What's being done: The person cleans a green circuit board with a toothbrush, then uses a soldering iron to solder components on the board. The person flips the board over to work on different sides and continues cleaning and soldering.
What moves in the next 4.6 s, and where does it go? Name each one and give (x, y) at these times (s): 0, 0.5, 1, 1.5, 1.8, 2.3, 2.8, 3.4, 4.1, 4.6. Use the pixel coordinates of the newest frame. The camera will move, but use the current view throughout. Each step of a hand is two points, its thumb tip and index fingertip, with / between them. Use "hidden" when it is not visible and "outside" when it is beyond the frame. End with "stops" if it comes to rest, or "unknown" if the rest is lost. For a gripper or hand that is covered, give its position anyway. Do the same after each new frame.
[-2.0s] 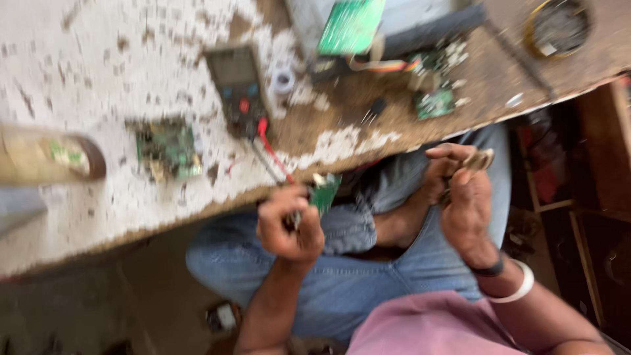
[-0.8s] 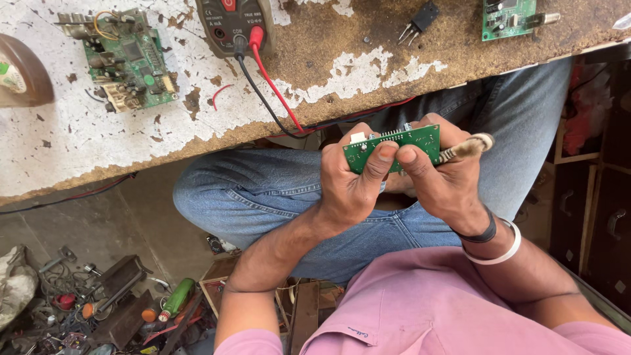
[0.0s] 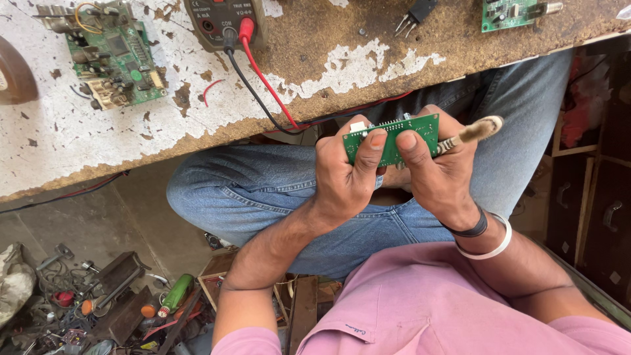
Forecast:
small green circuit board: (391, 140) (389, 133) (389, 131) (389, 131) (386, 127) (386, 128) (381, 127) (379, 127) stops
worn toothbrush: (449, 144) (444, 134) (444, 134) (445, 137) (442, 133) (441, 134) (439, 132) (437, 134) (436, 129) (432, 131)
left hand: (381, 138)/(377, 154) (373, 133)/(378, 146) (393, 135)/(386, 137) (385, 135)/(384, 136) (380, 128)/(383, 131) (385, 128)/(381, 129) (376, 125)/(375, 126) (375, 124)/(374, 127) (381, 125)/(375, 121) (366, 120)/(373, 125)
right hand: (402, 140)/(408, 149) (398, 126)/(400, 138) (409, 132)/(403, 138) (406, 128)/(404, 142) (406, 123)/(400, 133) (403, 126)/(398, 131) (392, 120)/(396, 131) (389, 124)/(392, 131) (396, 115)/(393, 130) (394, 117)/(395, 131)

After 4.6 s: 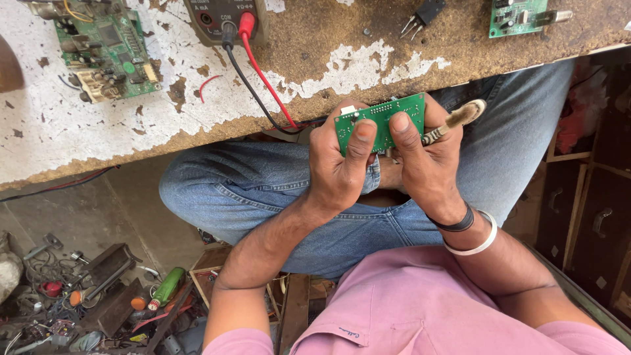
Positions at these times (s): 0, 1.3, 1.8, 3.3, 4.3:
small green circuit board: (381, 124) (381, 103) (375, 102) (396, 105) (408, 105)
worn toothbrush: (436, 134) (387, 116) (398, 104) (416, 103) (416, 112)
left hand: (370, 121)/(376, 126) (397, 130)/(354, 86) (393, 130)/(351, 87) (418, 129)/(385, 84) (419, 137)/(389, 77)
right hand: (398, 119)/(398, 132) (408, 136)/(396, 114) (418, 121)/(405, 102) (422, 126)/(427, 95) (439, 124)/(432, 98)

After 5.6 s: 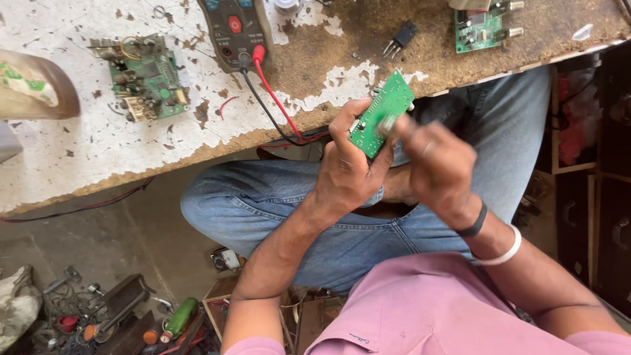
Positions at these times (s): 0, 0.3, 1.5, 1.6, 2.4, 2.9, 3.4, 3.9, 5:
small green circuit board: (381, 113) (382, 114) (378, 114) (382, 110) (379, 111) (373, 113) (374, 109) (362, 103) (359, 101)
worn toothbrush: (392, 126) (395, 122) (394, 155) (381, 150) (370, 138) (373, 154) (359, 131) (354, 123) (340, 127)
left hand: (395, 142)/(361, 101) (395, 141)/(360, 102) (393, 145)/(356, 100) (393, 144)/(357, 101) (386, 142)/(349, 97) (388, 146)/(325, 98) (380, 141)/(329, 101) (383, 145)/(312, 94) (376, 136)/(321, 94)
right hand: (407, 133)/(397, 115) (411, 140)/(394, 122) (401, 159)/(395, 159) (391, 155)/(385, 152) (381, 150)/(374, 141) (395, 171)/(376, 160) (381, 151)/(365, 135) (371, 144)/(362, 125) (370, 146)/(346, 131)

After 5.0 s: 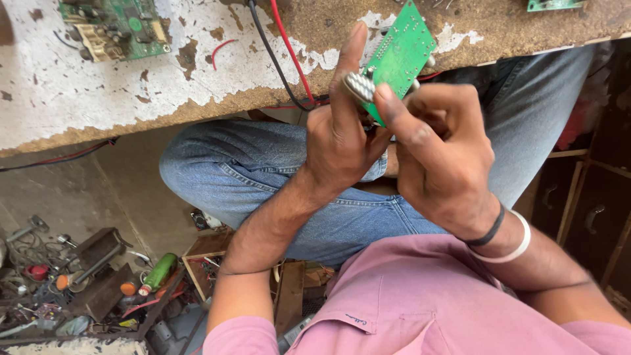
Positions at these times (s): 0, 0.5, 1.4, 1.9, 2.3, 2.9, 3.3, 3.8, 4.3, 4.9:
small green circuit board: (398, 61) (383, 59) (388, 62) (387, 63) (385, 60) (389, 60) (380, 64) (388, 65) (391, 61) (388, 67)
worn toothbrush: (371, 95) (409, 111) (398, 105) (421, 77) (381, 124) (383, 120) (429, 59) (379, 121) (459, 40) (490, 97)
left hand: (410, 108)/(351, 47) (412, 102)/(345, 38) (415, 102)/(360, 37) (410, 102)/(357, 40) (411, 99)/(359, 34) (414, 98)/(360, 38) (408, 101)/(355, 40) (412, 100)/(360, 37) (413, 101)/(364, 38) (411, 102)/(368, 36)
right hand: (403, 120)/(382, 100) (431, 130)/(418, 111) (435, 114)/(417, 85) (436, 113)/(430, 85) (420, 119)/(410, 99) (414, 116)/(403, 96) (430, 107)/(427, 90) (408, 114)/(398, 93) (460, 78)/(467, 43) (500, 105)/(505, 55)

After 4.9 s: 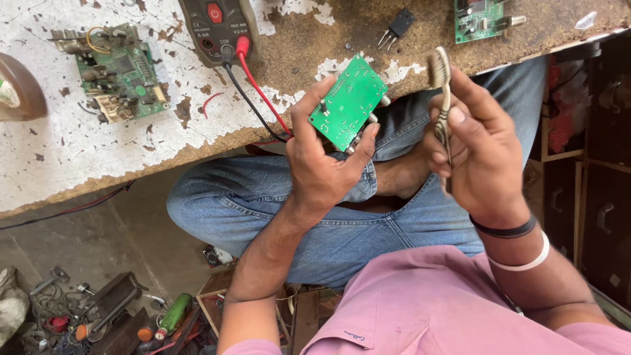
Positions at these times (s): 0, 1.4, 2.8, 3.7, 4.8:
worn toothbrush: (445, 116) (354, 105) (354, 114) (396, 101) (383, 157)
right hand: (455, 122)/(451, 81) (382, 120)/(360, 97) (393, 135)/(366, 114) (419, 133)/(406, 106) (397, 168)/(391, 159)

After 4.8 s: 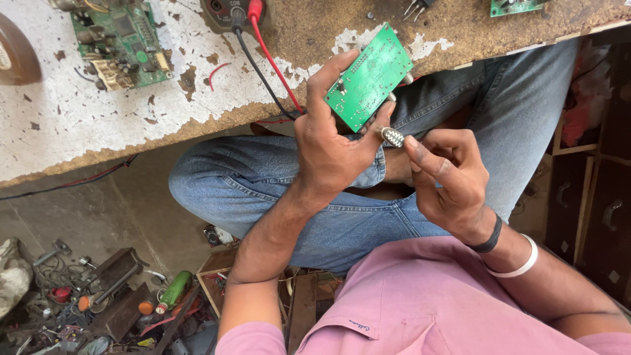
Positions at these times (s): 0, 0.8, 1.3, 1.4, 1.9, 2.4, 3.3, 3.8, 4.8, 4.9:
small green circuit board: (369, 79) (368, 78) (372, 78) (372, 78) (374, 77) (376, 77) (374, 78) (376, 78) (379, 77) (383, 75)
worn toothbrush: (399, 141) (429, 125) (377, 114) (389, 100) (419, 58) (406, 81) (418, 75) (479, 56) (416, 81) (390, 112)
right hand: (414, 153)/(409, 143) (440, 143)/(441, 125) (409, 132)/(392, 110) (414, 122)/(400, 99) (436, 106)/(431, 71) (431, 111)/(420, 80) (434, 112)/(433, 78) (461, 95)/(469, 58) (430, 120)/(427, 83) (421, 130)/(414, 94)

